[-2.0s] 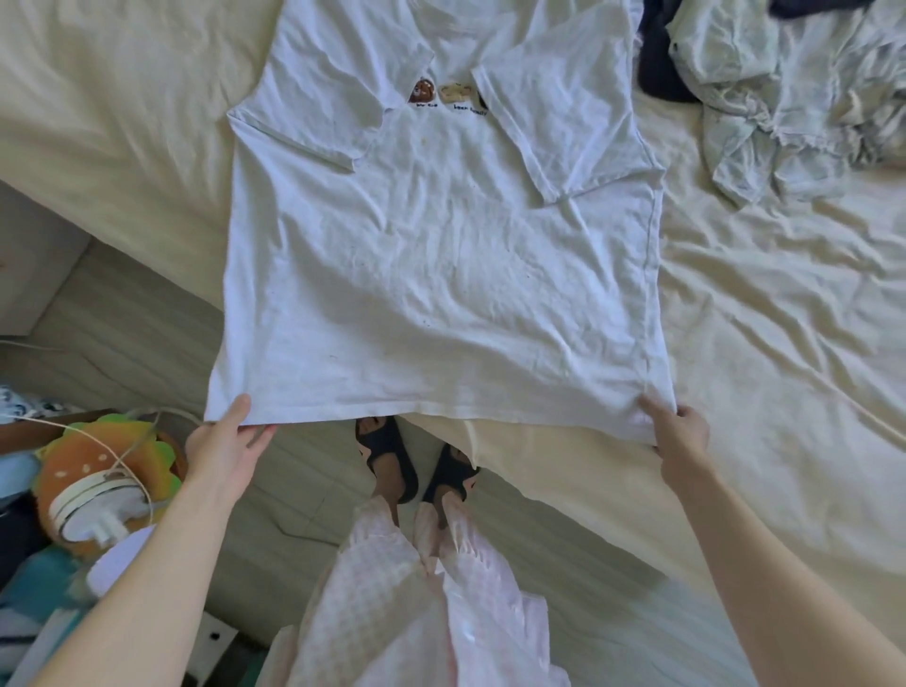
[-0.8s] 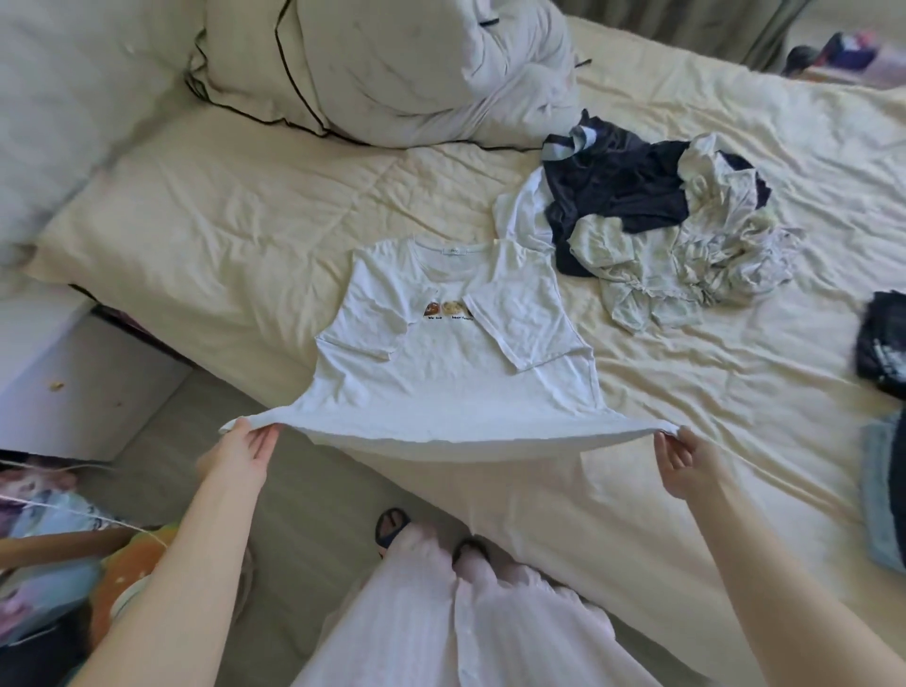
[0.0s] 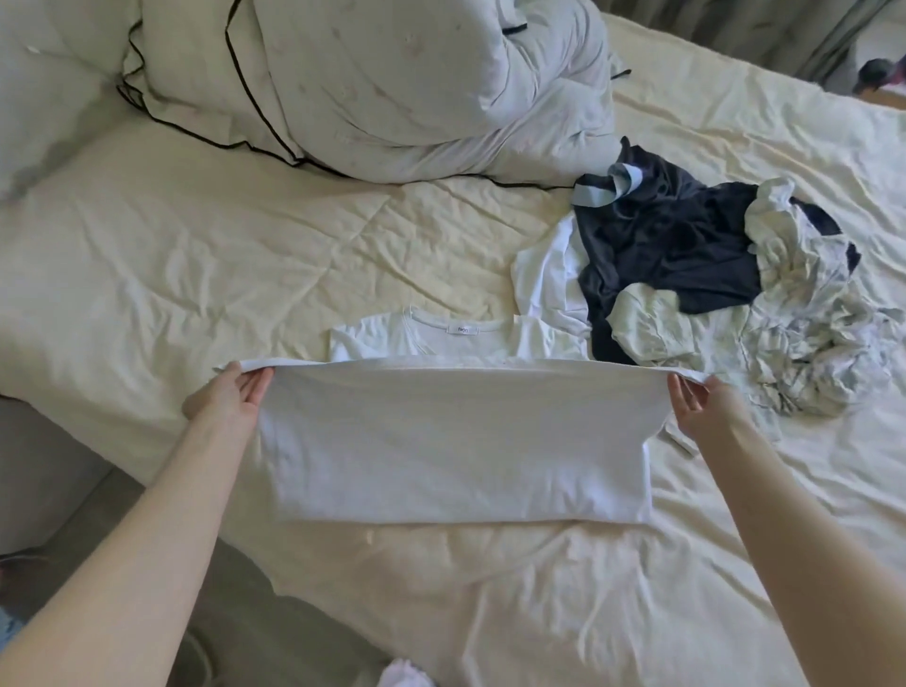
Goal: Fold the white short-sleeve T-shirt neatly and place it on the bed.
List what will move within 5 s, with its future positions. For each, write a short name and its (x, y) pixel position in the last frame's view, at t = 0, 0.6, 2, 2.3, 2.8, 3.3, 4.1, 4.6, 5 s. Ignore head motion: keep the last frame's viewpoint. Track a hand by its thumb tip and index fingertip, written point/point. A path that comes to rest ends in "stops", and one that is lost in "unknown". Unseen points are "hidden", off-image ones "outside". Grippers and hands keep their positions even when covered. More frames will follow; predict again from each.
white short-sleeve T-shirt: (460, 425) (456, 395) (456, 395) (456, 395) (459, 398) (460, 397) (481, 407) (570, 408) (566, 401)
left hand: (240, 363)/(244, 365) (326, 353)/(336, 348) (315, 476)/(302, 449) (305, 477)/(297, 455) (297, 476)/(285, 483) (293, 475)/(295, 484) (334, 428)/(331, 436) (616, 494)/(622, 485) (503, 502)/(518, 460)
right hand: (696, 374)/(694, 375) (585, 362)/(579, 359) (446, 494)/(447, 468) (560, 484)/(568, 453) (637, 488)/(646, 483) (584, 472)/(605, 444) (483, 486)/(477, 476) (654, 472)/(643, 479) (632, 455)/(632, 456)

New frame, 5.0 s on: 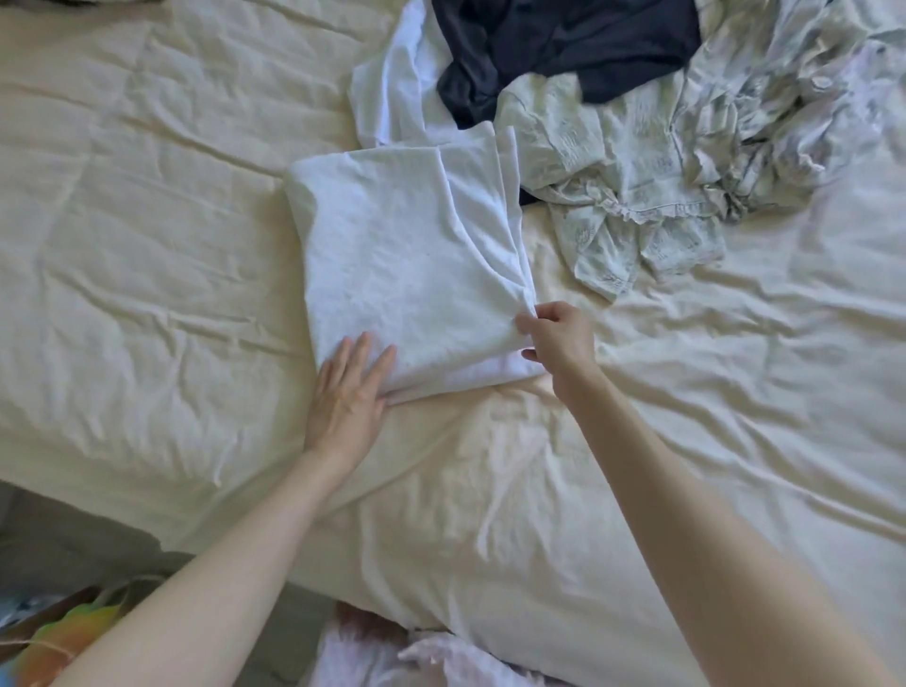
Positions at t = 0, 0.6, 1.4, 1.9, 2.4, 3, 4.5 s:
white short-sleeve T-shirt: (415, 266) (431, 271) (433, 414) (435, 369) (436, 370) (437, 369) outside
left hand: (374, 411)/(385, 357) (334, 417)/(362, 379) (318, 492)/(324, 499) (290, 316)/(298, 328) (322, 393)/(308, 429) (327, 381)/(330, 384) outside
right hand: (523, 320)/(521, 321) (538, 359)/(550, 355) (588, 449)/(596, 445) (513, 302)/(513, 301) (519, 323)/(537, 318) (526, 340)/(527, 346) outside

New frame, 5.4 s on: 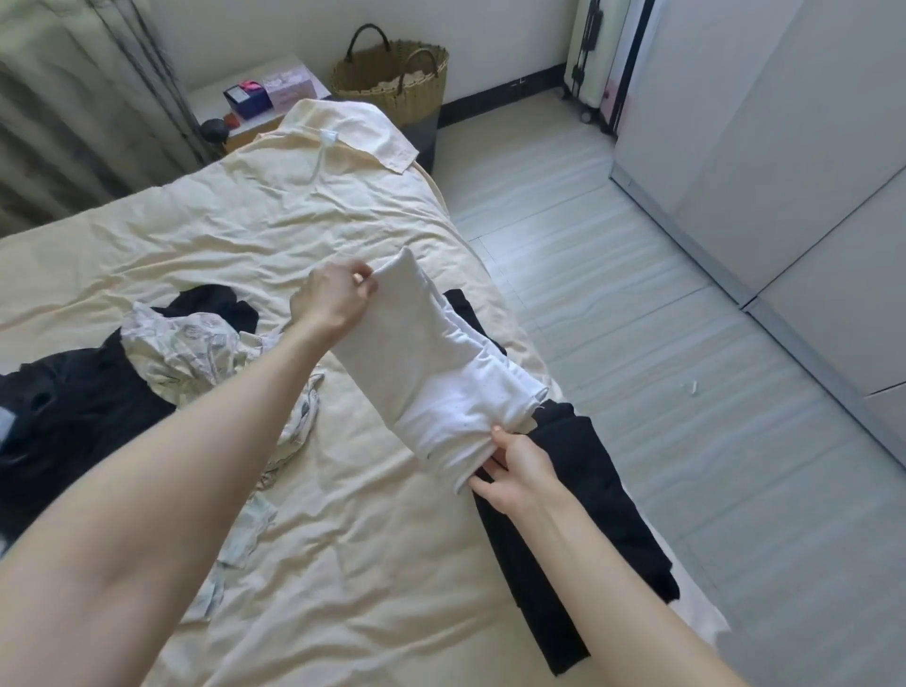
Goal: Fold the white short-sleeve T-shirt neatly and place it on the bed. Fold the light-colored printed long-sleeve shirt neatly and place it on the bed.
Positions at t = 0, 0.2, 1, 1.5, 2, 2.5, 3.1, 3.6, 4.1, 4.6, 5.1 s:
white short-sleeve T-shirt: (432, 368) (447, 332) (466, 350) stops
light printed long-sleeve shirt: (198, 354) (198, 354) (198, 354) (198, 354) (198, 354) (207, 408) (51, 558) outside hidden hidden hidden
left hand: (373, 274)/(372, 269) (411, 236)/(410, 232) (455, 378)/(446, 341) (360, 527)/(333, 487) (247, 622)/(209, 565) (269, 606)/(226, 551) outside/(199, 655) outside unknown
right hand: (484, 433)/(478, 423) (480, 396)/(476, 390) (483, 383)/(484, 359) (390, 496)/(383, 453) (304, 544)/(301, 514) (296, 439)/(286, 416) (266, 577)/(276, 588) outside unknown

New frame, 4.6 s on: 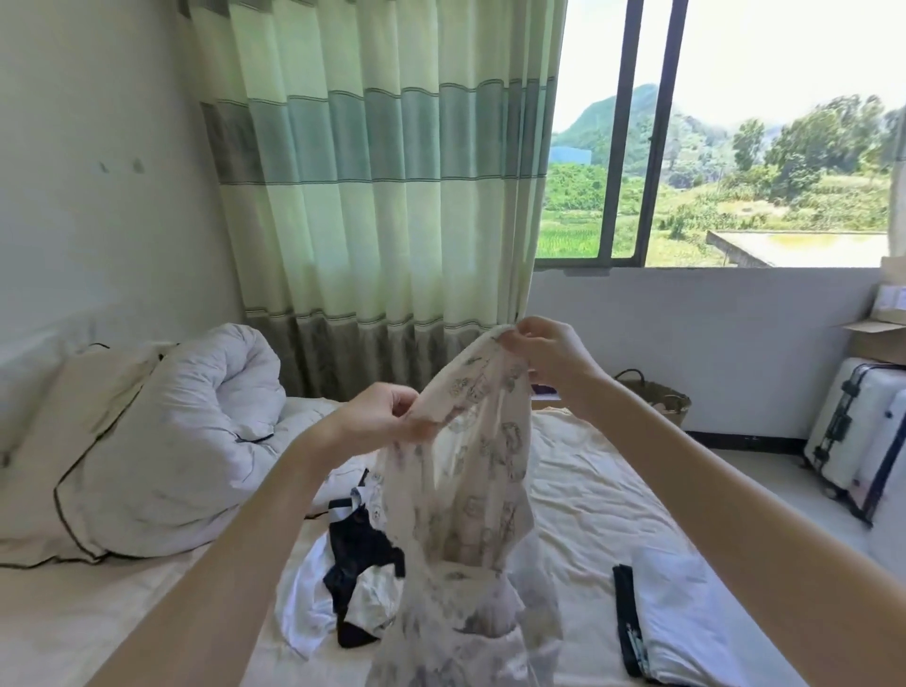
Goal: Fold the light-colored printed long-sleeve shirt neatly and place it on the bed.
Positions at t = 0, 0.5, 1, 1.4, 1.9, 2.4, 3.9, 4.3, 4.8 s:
light printed long-sleeve shirt: (467, 531) (496, 517) (425, 539) (403, 591) (426, 641) (421, 545) (430, 609) (425, 602) (436, 590)
left hand: (449, 430)/(435, 432) (392, 380)/(408, 395) (384, 379)/(396, 393) (292, 433)/(311, 443) (336, 543)/(344, 503) (331, 385)/(323, 384) (347, 447)/(344, 456) (346, 452)/(350, 455) (321, 551)/(362, 493)
right hand: (499, 331)/(500, 345) (536, 332)/(543, 347) (512, 417)/(517, 458) (483, 454)/(469, 475) (490, 502)/(477, 483) (491, 372)/(494, 375) (498, 434)/(500, 442) (493, 410)/(503, 414) (519, 393)/(499, 399)

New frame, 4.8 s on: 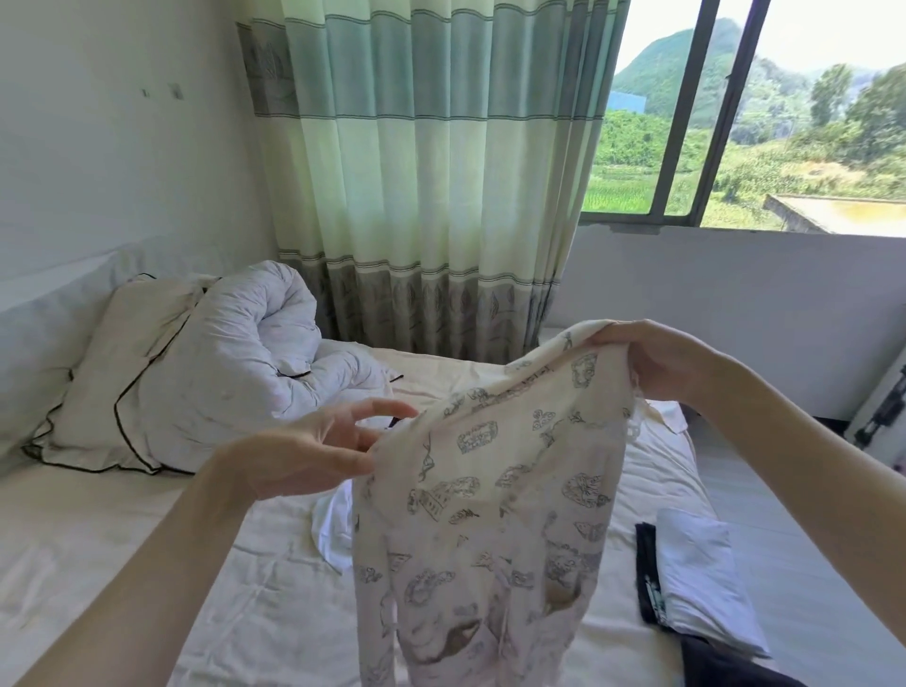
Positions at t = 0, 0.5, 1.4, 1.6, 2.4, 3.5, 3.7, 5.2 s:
light printed long-sleeve shirt: (481, 524) (487, 527) (446, 512) (425, 517) (407, 588) hidden hidden (163, 629)
left hand: (386, 474)/(421, 424) (384, 395)/(388, 403) (392, 349)/(389, 359) (380, 338)/(377, 352) (255, 371)/(246, 390) outside outside (81, 594)/(80, 574)
right hand: (587, 339)/(563, 343) (597, 353)/(560, 340) (570, 348)/(573, 355) (562, 357)/(565, 364) (531, 359)/(541, 359) outside outside (214, 536)/(225, 523)

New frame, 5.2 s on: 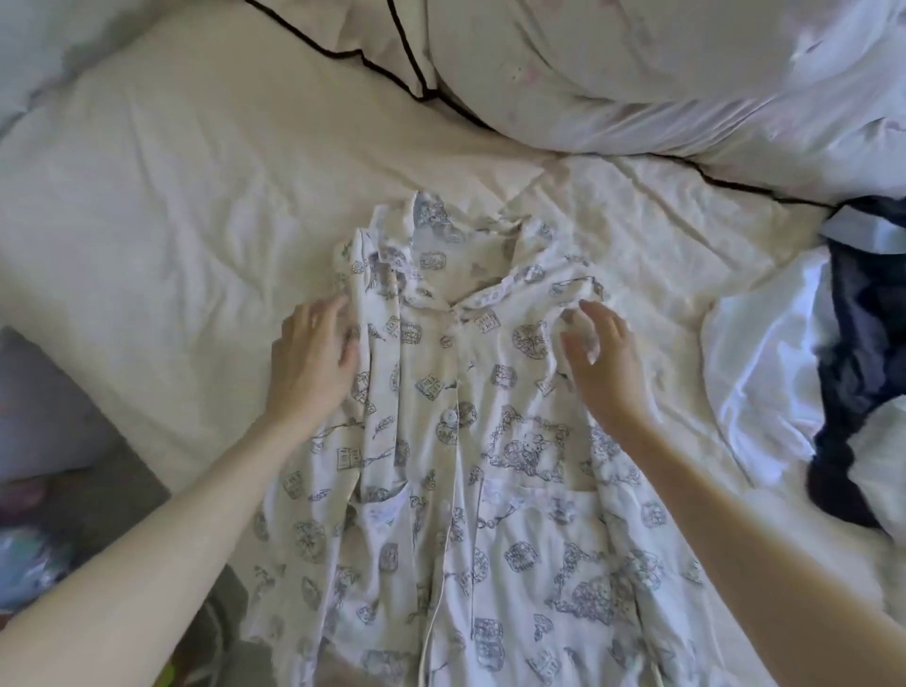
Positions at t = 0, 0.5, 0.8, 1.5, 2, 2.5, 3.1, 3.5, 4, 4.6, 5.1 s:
light printed long-sleeve shirt: (474, 460) (472, 484) (468, 480) (438, 489) (421, 498) (426, 490) (446, 492) (450, 489) (443, 464) (483, 435) (479, 426)
left hand: (350, 340)/(342, 298) (229, 463)/(227, 466) (108, 474)/(110, 455) (219, 623)/(224, 619) (198, 654)/(195, 674) outside/(386, 664) outside/(486, 635) (561, 621)/(552, 593) (455, 487)/(438, 450) (608, 276)/(614, 291) (593, 267)/(605, 267)
right hand: (566, 331)/(578, 301) (453, 583)/(468, 530) (444, 652)/(462, 594) outside outside outside outside outside (615, 519)/(599, 516) (656, 413)/(670, 420) (655, 399)/(649, 397)

